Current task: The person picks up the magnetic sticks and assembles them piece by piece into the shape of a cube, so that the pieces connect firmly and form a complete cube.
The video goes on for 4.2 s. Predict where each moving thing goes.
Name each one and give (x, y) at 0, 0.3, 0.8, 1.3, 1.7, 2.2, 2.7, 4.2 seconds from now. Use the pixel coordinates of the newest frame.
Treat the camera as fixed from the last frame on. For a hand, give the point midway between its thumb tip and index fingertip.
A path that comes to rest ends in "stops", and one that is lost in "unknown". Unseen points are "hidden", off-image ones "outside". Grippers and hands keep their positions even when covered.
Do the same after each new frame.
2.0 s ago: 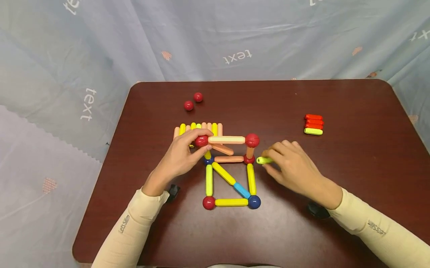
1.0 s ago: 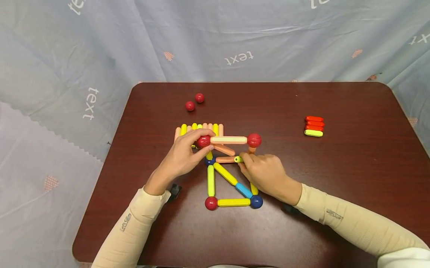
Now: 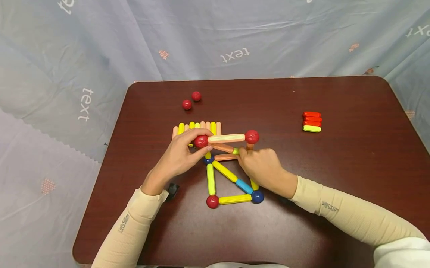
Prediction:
long peach magnetic stick: (175, 135) (175, 135) (175, 135) (175, 135) (175, 135) (175, 135) (173, 137) (208, 187)
left hand: (203, 143) (202, 143) (202, 142) (207, 135) (208, 134) (166, 122) (164, 132) (199, 189)
right hand: (233, 158) (243, 156) (232, 155) (234, 151) (237, 149) (240, 148) (239, 144) (240, 144)

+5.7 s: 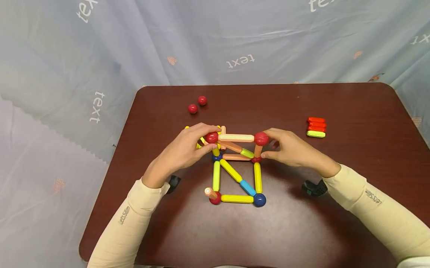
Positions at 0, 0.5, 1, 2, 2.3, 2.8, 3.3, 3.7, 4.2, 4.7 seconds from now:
red magnetic ball: (193, 109) (193, 109) (193, 109) (192, 134) (200, 182) (209, 191) stops
left hand: (210, 139) (207, 133) (186, 108) (188, 136) (196, 185) (206, 195) (207, 194) (206, 193) (204, 192) (167, 150)
right hand: (250, 150) (245, 143) (246, 144) (246, 145) (246, 145) (246, 145) (245, 145) stops

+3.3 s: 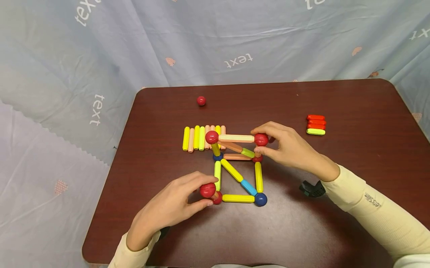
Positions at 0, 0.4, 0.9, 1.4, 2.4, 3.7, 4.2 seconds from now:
long yellow magnetic stick: (186, 138) (186, 138) (186, 138) (186, 138) (185, 136) (207, 162) (210, 163)
left hand: (206, 193) (206, 193) (204, 192) (166, 151) (176, 129) (200, 145) (203, 145)
right hand: (244, 144) (243, 143) (243, 144) (241, 142) (224, 143) stops

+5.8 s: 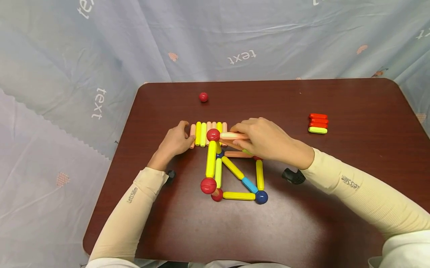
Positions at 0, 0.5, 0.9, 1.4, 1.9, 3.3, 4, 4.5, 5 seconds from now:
long peach magnetic stick: (192, 136) (194, 142) (205, 160) hidden hidden (218, 159) stops
short lime-green magnetic stick: (318, 130) (318, 130) (318, 130) (318, 130) (318, 130) (318, 130) (318, 130) (318, 132) (309, 138)
left hand: (182, 130) (186, 136) (199, 148) (202, 145) (205, 144) (204, 130) (210, 134) stops
right hand: (223, 141) (224, 140) (224, 140) (224, 140) (224, 141) (224, 141) (296, 123) (306, 132) (295, 140)

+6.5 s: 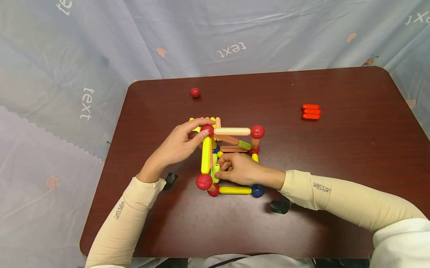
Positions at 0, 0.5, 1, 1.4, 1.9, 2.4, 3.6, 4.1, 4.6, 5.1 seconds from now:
short lime-green magnetic stick: (216, 173) (214, 176) (212, 175) (212, 176) (215, 176) (218, 179) (225, 169) (217, 177) (214, 176) (212, 175)
right hand: (208, 173) (207, 176) (202, 174) (200, 172) (205, 175) (207, 185) (209, 173) (204, 174) (203, 171) (201, 169)

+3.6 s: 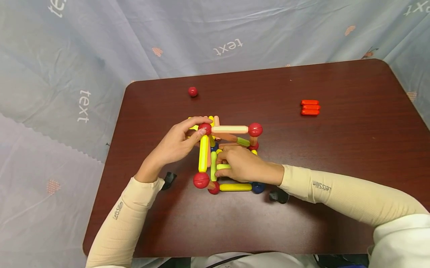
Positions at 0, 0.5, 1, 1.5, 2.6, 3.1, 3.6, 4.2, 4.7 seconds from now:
short lime-green magnetic stick: (243, 141) (243, 141) (243, 141) (243, 141) (243, 141) (243, 141) (243, 141) (243, 141) (239, 134)
red magnetic ball: (201, 179) (201, 179) (201, 179) (201, 179) (201, 179) (201, 179) (201, 179) (201, 179) (204, 171)
short lime-green magnetic stick: (224, 167) (216, 176) (213, 175) (211, 174) (208, 174) (208, 174) (208, 174) (208, 174) (211, 166)
long peach magnetic stick: (216, 124) (216, 124) (216, 124) (216, 124) (216, 124) (215, 125) (220, 125) (243, 97) (271, 111)
right hand: (208, 172) (204, 173) (202, 171) (200, 169) (234, 111) (213, 134) (221, 141) (232, 103) (261, 113)

